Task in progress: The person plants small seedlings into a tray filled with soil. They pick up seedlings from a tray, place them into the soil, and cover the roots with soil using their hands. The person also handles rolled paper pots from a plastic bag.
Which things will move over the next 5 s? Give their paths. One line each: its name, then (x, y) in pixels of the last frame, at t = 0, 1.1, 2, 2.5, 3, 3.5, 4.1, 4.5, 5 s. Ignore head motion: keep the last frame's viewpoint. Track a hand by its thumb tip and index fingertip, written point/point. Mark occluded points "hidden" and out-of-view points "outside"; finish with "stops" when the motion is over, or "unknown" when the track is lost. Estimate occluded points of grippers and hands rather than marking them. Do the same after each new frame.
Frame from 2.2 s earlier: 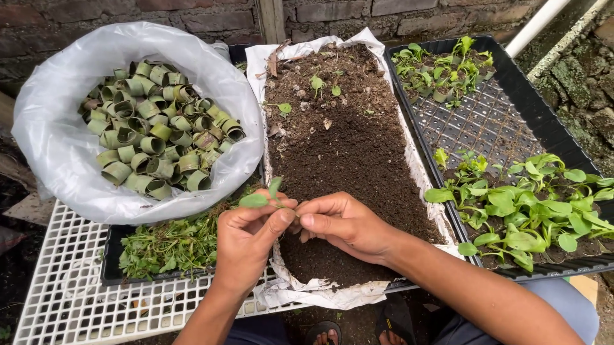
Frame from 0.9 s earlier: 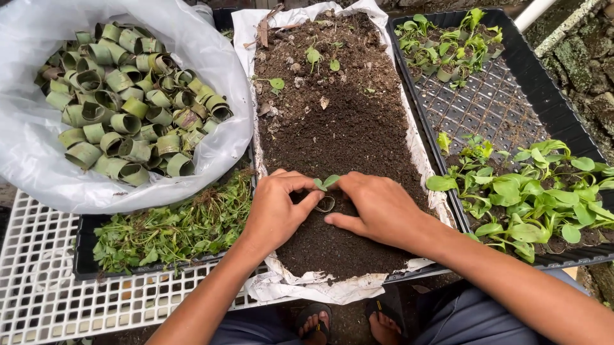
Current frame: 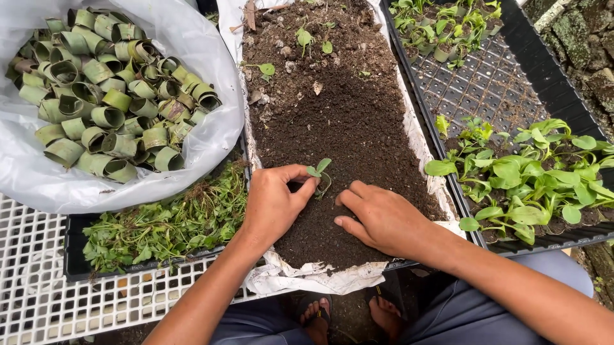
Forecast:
small two-leaf seedling: (319, 172) (313, 165) (313, 166) (315, 169) (307, 184) (295, 186) (293, 185) (292, 190) (303, 184)
left hand: (312, 185)/(319, 182) (310, 179)/(314, 177) (309, 177)/(314, 177) (309, 180)/(314, 180) (302, 199)/(305, 199) (294, 197)/(300, 198) (297, 196)/(300, 198) (297, 195)/(302, 198) (297, 196)/(303, 193)
right hand: (338, 220)/(343, 205) (366, 146)/(345, 141) (344, 204)/(322, 187) (332, 196)/(322, 171) (308, 211)/(304, 194) (334, 217)/(330, 208) (334, 200)/(313, 173) (335, 223)/(303, 192) (339, 219)/(306, 192)

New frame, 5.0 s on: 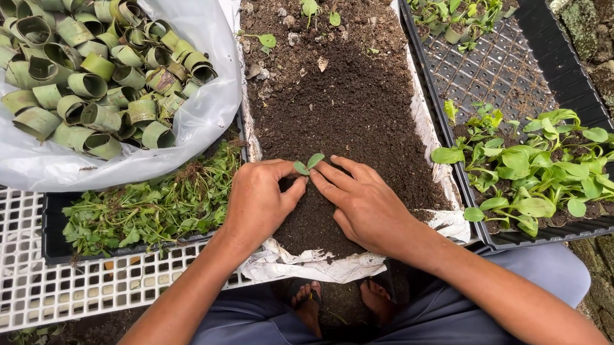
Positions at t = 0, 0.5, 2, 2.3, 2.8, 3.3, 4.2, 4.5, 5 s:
small two-leaf seedling: (308, 166) (318, 165) (329, 198) (333, 193) (339, 198) (342, 198) (331, 197) (324, 185) (332, 202)
left hand: (302, 178)/(307, 175) (305, 178)/(311, 170) (334, 202)/(320, 155) (334, 196)/(320, 154) (334, 198)/(323, 154) (331, 201)/(323, 154) (327, 197)/(322, 152) (333, 205)/(327, 156) (334, 202)/(325, 153)
right hand: (344, 203)/(310, 174) (343, 198)/(320, 172) (336, 191)/(323, 172) (336, 191)/(324, 171) (335, 189)/(325, 174) (334, 191)/(326, 177) (334, 204)/(321, 180) (335, 194)/(323, 176) (331, 196)/(322, 180)

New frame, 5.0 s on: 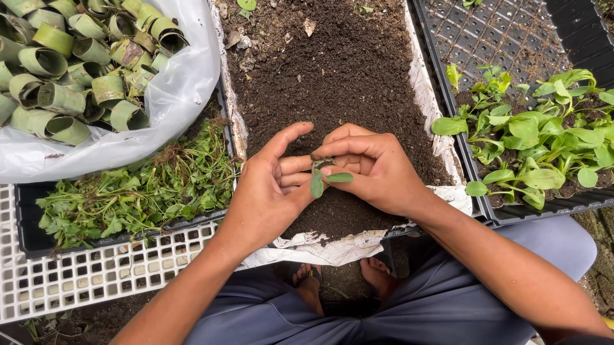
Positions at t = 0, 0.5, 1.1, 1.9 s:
small two-leaf seedling: (324, 180) (294, 145) (289, 137) (327, 166)
small rolled green leaf pot: (323, 167) (304, 153) (301, 151) (326, 163)
left hand: (326, 181)/(315, 127) (300, 166)/(293, 115) (313, 174)/(308, 131) (334, 183)/(334, 149)
right hand: (322, 174)/(313, 157) (343, 145)/(330, 121) (338, 174)/(326, 162) (324, 174)/(318, 141)

